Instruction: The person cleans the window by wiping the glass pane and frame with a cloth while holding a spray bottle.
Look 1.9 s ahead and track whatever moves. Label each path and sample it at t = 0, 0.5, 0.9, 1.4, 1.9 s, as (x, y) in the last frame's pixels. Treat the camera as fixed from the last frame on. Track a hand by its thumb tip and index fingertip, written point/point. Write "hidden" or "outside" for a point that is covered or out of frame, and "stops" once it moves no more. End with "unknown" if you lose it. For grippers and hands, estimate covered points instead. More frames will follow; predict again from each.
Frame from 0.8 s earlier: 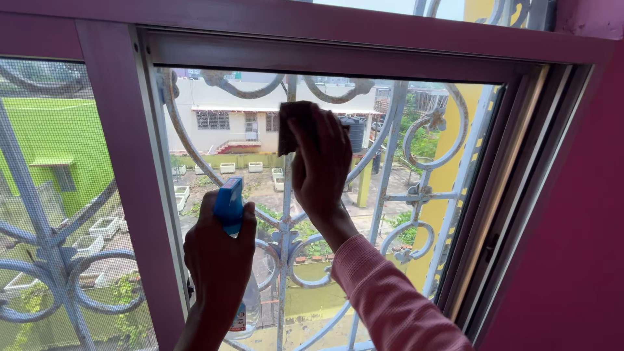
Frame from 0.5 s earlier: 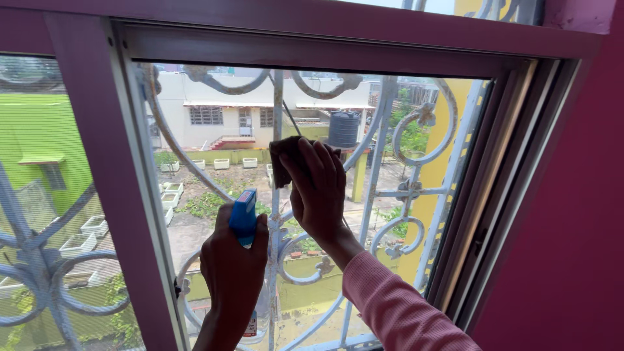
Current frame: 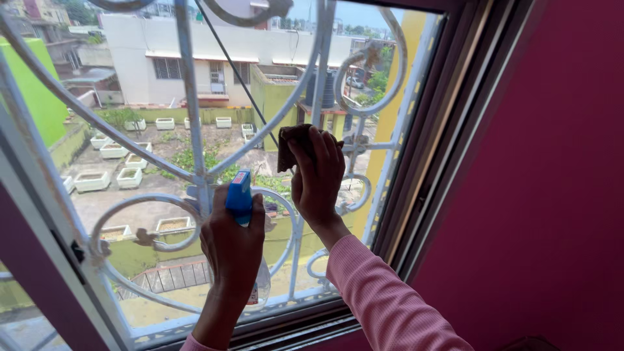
dark brown cloth: (296, 145) (364, 119) (367, 134) (376, 141) (377, 138)
clear spray bottle with blue nozzle: (246, 232) (319, 240) (338, 234) (363, 240) (341, 249)
left hand: (258, 196)/(239, 189) (327, 209)/(308, 204) (347, 205)/(329, 201) (371, 209)/(352, 202) (348, 216)/(328, 211)
right hand: (300, 163)/(294, 142) (367, 139)/(363, 116) (370, 150)/(366, 129) (379, 157)/(376, 136) (381, 157)/(376, 134)

